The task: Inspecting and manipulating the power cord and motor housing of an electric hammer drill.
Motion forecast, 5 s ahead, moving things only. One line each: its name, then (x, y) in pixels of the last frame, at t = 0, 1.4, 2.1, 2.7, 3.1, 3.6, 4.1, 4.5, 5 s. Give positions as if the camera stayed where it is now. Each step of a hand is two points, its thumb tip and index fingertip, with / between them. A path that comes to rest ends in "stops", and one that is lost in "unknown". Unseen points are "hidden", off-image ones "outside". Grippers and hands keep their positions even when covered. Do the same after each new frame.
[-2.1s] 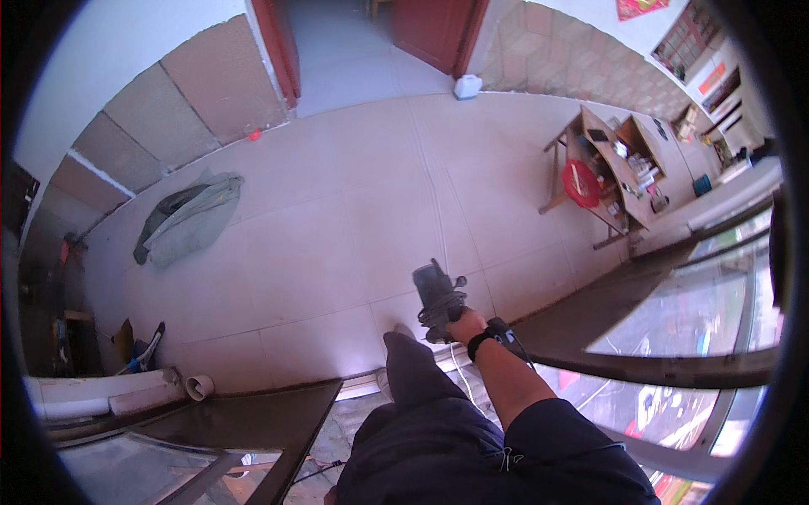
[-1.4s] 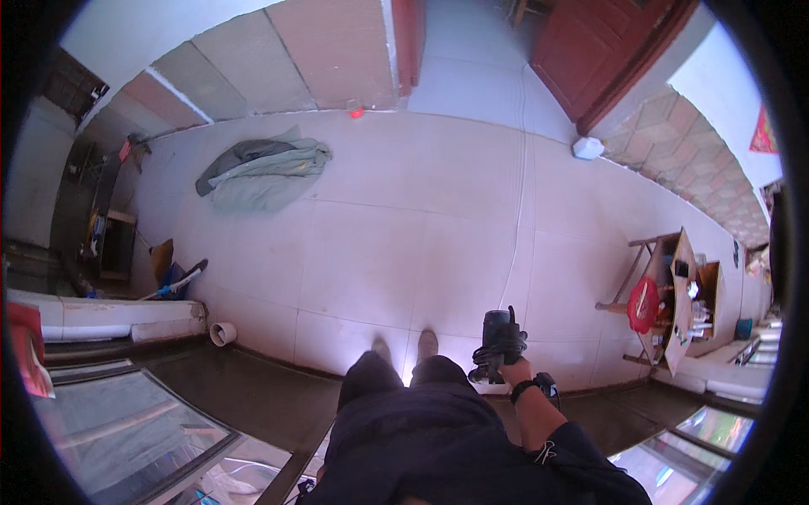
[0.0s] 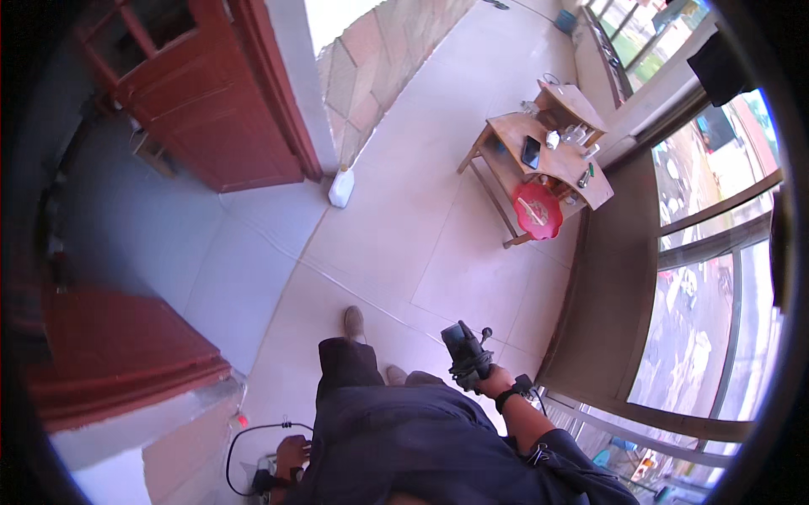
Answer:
blue and black electric hammer drill with wrapped cord: (468, 355) (472, 109) (498, 73) (517, 67) (532, 59) (540, 47) (548, 31) (551, 23) (557, 19)
right hand: (475, 387)/(482, 377) (476, 118)/(482, 124) (499, 76)/(504, 83) (519, 69)/(524, 75) (530, 58)/(535, 66) (540, 46)/(544, 52) (547, 28)/(550, 33) (550, 20)/(553, 27) (558, 17)/(560, 21)

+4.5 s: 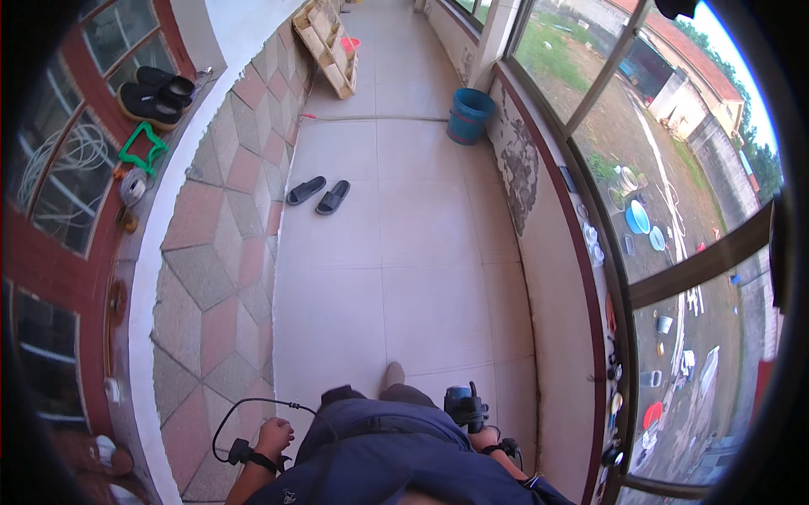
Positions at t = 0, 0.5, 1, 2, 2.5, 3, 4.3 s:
blue and black electric hammer drill with wrapped cord: (465, 408) (479, 284) (463, 197) (437, 90) (433, 53) (429, 37) (410, 9)
left hand: (288, 427)/(291, 425) (311, 288)/(311, 293) (321, 180)/(321, 184) (340, 68)/(339, 72) (360, 40)/(360, 43) (363, 28)/(362, 31) outside/(360, 2)
right hand: (461, 435)/(473, 432) (483, 307)/(491, 305) (465, 208)/(474, 214) (436, 91)/(444, 98) (433, 53)/(439, 57) (428, 35)/(434, 39) (410, 7)/(413, 10)

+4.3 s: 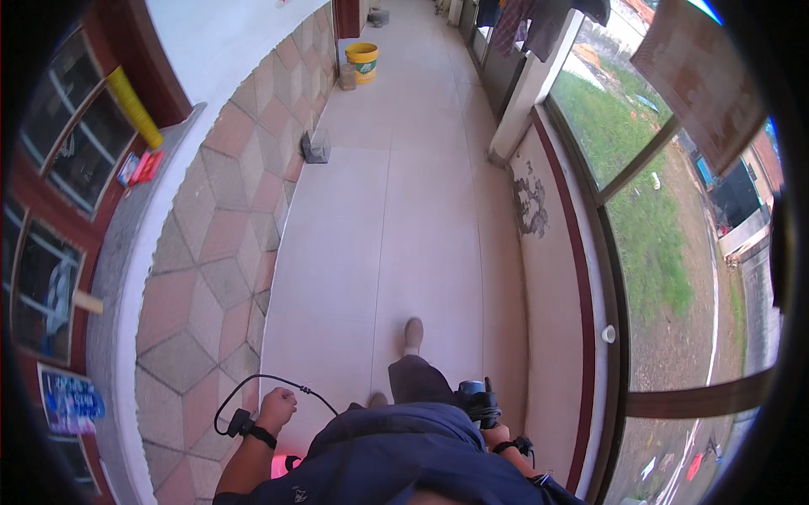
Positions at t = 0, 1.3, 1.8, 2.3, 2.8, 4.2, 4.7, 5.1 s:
blue and black electric hammer drill with wrapped cord: (478, 404) (456, 158) (448, 90) (441, 68) (442, 53) (345, 9) (309, 11) (278, 17)
left hand: (293, 400)/(293, 398) (334, 128)/(333, 133) (352, 83)/(351, 87) (359, 49)/(358, 53) (371, 37)/(371, 40) (341, 42)/(339, 43) (297, 40)/(297, 41) (270, 41)/(271, 40)
right hand: (476, 431)/(485, 428) (456, 165)/(464, 173) (446, 90)/(453, 97) (439, 68)/(444, 72) (440, 51)/(447, 56) (349, 7)/(351, 10) (312, 9)/(313, 12) (281, 15)/(282, 18)

